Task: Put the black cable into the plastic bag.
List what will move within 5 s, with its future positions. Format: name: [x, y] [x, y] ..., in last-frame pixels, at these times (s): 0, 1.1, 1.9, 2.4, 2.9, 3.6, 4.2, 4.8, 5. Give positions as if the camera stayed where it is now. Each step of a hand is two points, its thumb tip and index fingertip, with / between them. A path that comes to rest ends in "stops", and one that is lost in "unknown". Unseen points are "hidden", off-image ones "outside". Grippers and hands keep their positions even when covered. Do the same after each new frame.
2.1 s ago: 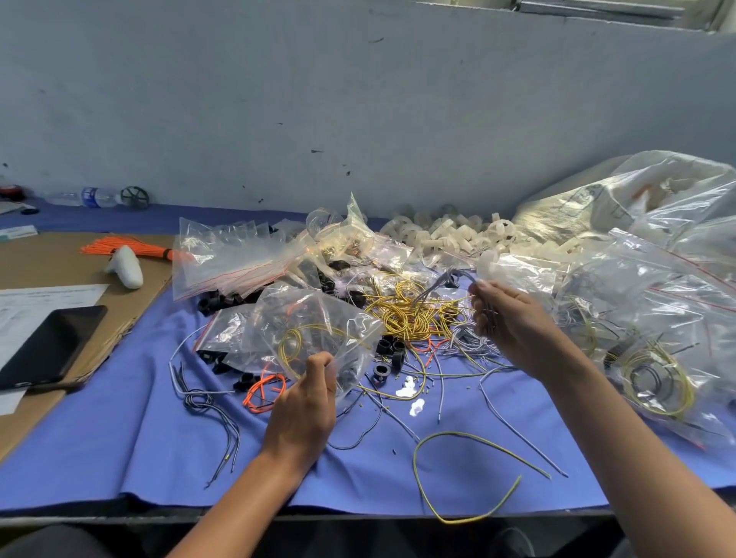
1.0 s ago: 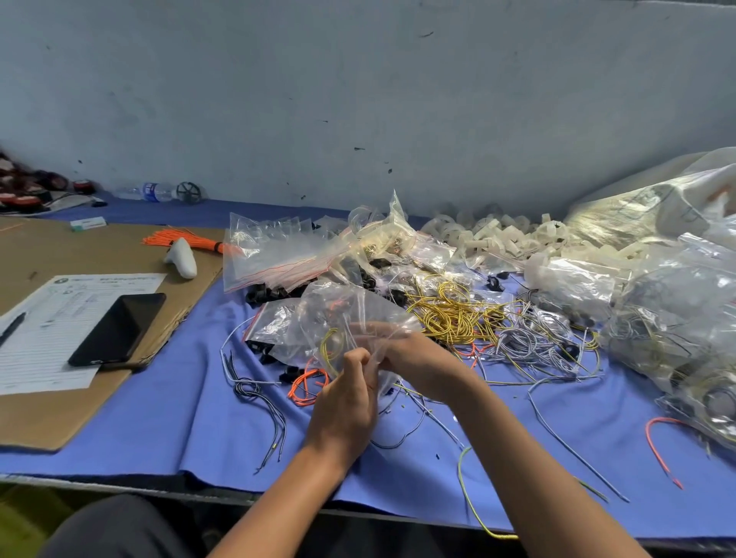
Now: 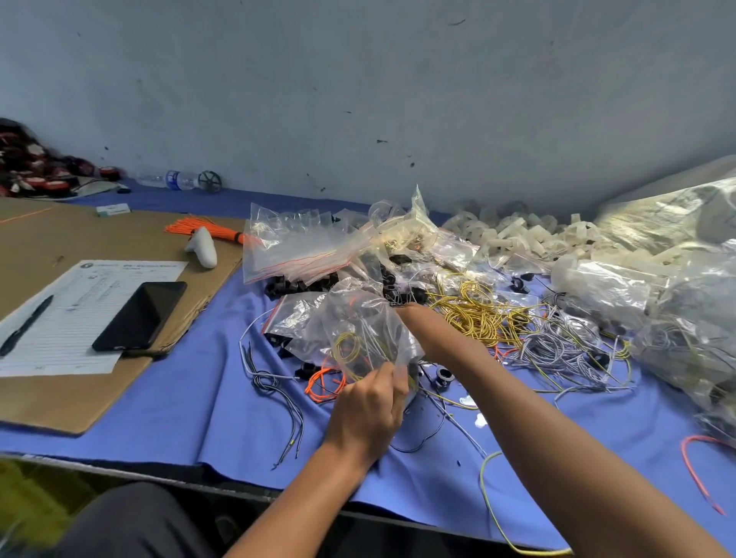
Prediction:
clear plastic zip bag with yellow wire: [366, 336] [379, 335] [385, 337] [383, 336] [383, 338] [370, 334] [374, 341] [368, 336] [358, 333]
black cable: hidden [467, 270] [543, 350] [531, 349] [573, 302] [378, 348] hidden hidden hidden
left hand: [401, 367]/[392, 388] [406, 368]/[395, 389] [412, 371]/[394, 389] [410, 371]/[396, 391] [407, 370]/[395, 391] [408, 375]/[400, 388] [403, 371]/[396, 381] [402, 373]/[393, 382] [384, 352]/[380, 370]
right hand: [395, 340]/[394, 336] [511, 241]/[502, 236] [566, 352]/[550, 348] [546, 375]/[533, 361] [552, 335]/[548, 342] [372, 337]/[362, 334] [421, 370]/[407, 371] [387, 358]/[392, 377] [376, 345]/[365, 359]

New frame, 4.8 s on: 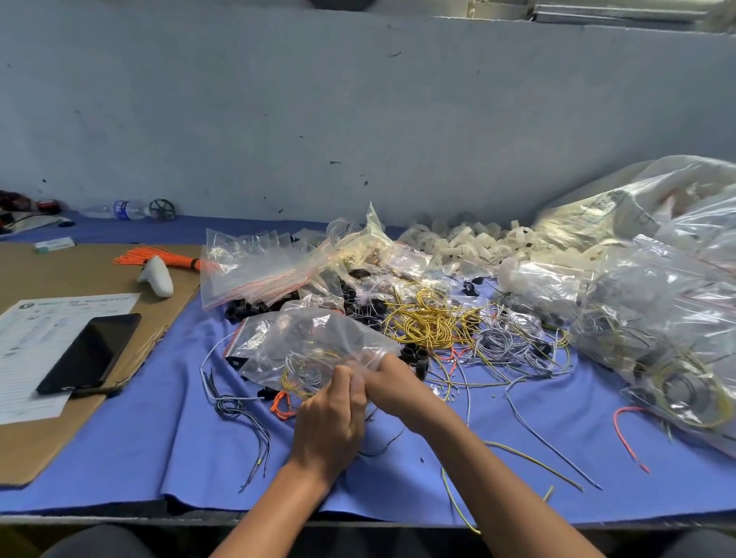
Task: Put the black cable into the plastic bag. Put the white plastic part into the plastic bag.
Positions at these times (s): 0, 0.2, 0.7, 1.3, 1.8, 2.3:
clear plastic zip bag with yellow wire: [328, 349] [317, 346] [316, 305] [360, 347] [341, 373] [328, 367]
left hand: [360, 380]/[353, 389] [341, 361]/[339, 378] [274, 219]/[294, 231] [298, 275]/[318, 279] [299, 287]/[325, 288] [293, 285]/[318, 293]
right hand: [348, 368]/[355, 386] [335, 356]/[326, 371] [376, 251]/[338, 257] [339, 295]/[350, 280] [333, 341]/[377, 317] [346, 353]/[372, 363]

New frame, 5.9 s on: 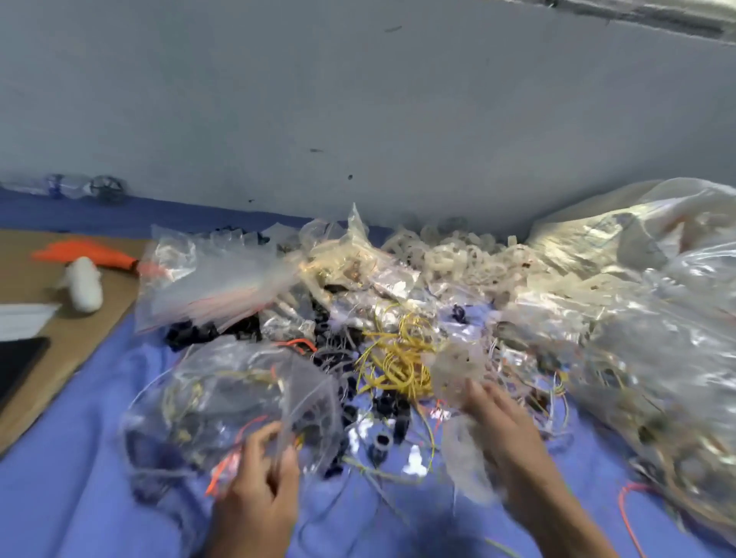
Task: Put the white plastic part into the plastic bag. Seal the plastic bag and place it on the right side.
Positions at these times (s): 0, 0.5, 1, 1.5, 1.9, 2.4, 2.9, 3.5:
clear plastic zip bag with yellow wire: hidden [256, 449] [241, 461] [225, 479] [211, 460] [285, 454] [284, 432] [241, 396]
white plastic spoked wheel part: hidden outside [342, 520] [274, 470] [273, 469] [270, 467] [310, 460] [232, 460]

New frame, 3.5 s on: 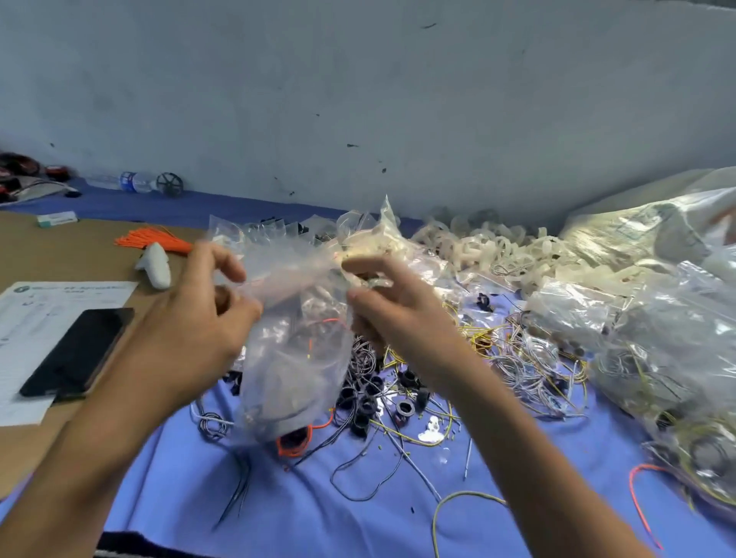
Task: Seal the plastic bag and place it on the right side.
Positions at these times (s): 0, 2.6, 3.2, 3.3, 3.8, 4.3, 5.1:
clear plastic zip bag with yellow wire: [293, 345] hidden [300, 359] [300, 359] [305, 358] [321, 367] [354, 466]
white plastic spoked wheel part: [287, 391] hidden [300, 376] [300, 376] [301, 375] [310, 384] [308, 427]
small red-striped zip bag of hardware: hidden hidden [303, 252] [309, 263] [315, 267] [340, 351] [402, 489]

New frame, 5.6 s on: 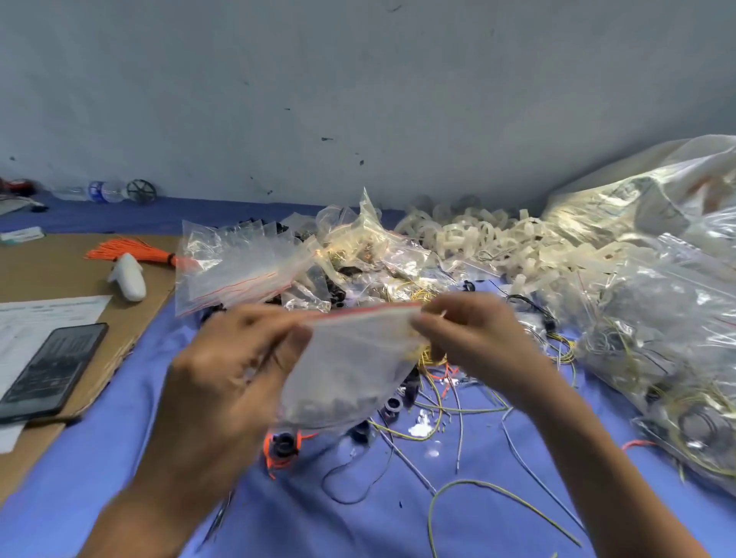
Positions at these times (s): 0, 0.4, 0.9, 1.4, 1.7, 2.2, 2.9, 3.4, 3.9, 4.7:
clear plastic zip bag with yellow wire: [345, 374] [381, 357] [398, 382] [404, 396] [396, 366] [413, 390] [418, 385] [429, 358] [461, 362] [705, 419]
small red-striped zip bag of hardware: [351, 362] [385, 339] [397, 379] [403, 419] [394, 398] [402, 420] [409, 414] [412, 398] [427, 400] hidden
left hand: [305, 335]/[320, 321] [323, 313]/[335, 310] [356, 326]/[354, 330] [367, 331]/[365, 337] [352, 307]/[353, 312] [368, 309]/[371, 311] [383, 312]/[383, 322] [364, 310]/[365, 317] [378, 305]/[377, 312] [472, 307]/[475, 286]
right hand: [413, 319]/[417, 334] [448, 278]/[439, 275] [393, 340]/[378, 333] [399, 386]/[405, 399] [421, 297]/[436, 350] [378, 317]/[386, 317] [402, 324]/[402, 320] [474, 322]/[477, 320] [525, 334]/[530, 336] outside

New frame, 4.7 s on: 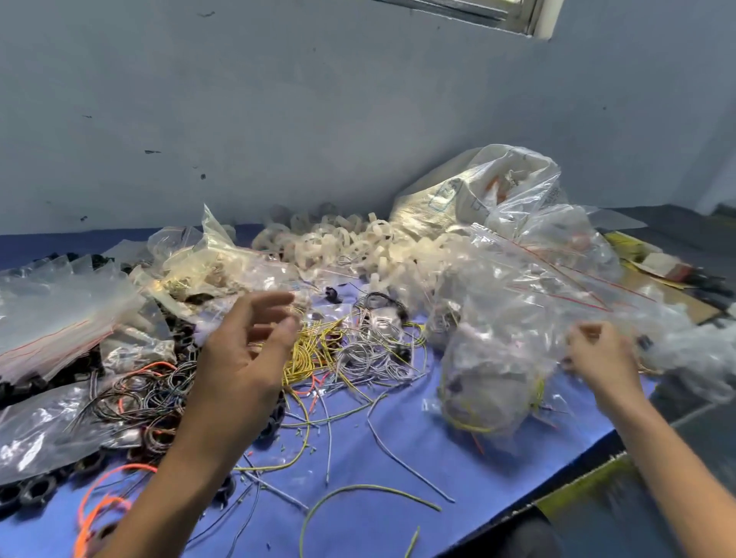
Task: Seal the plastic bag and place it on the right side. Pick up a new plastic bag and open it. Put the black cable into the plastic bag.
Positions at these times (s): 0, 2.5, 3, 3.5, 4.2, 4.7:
clear plastic zip bag with yellow wire: [495, 374] [473, 383] stops
empty clear zip bag with red stripe: hidden [140, 447] [151, 472] [166, 503] [45, 435] [38, 435]
thin black cable: hidden hidden hidden hidden [169, 401] [178, 387]
left hand: [292, 323]/[295, 301] [187, 440]/[213, 419] unknown
right hand: [568, 328]/[570, 332] [269, 447]/[254, 430] unknown

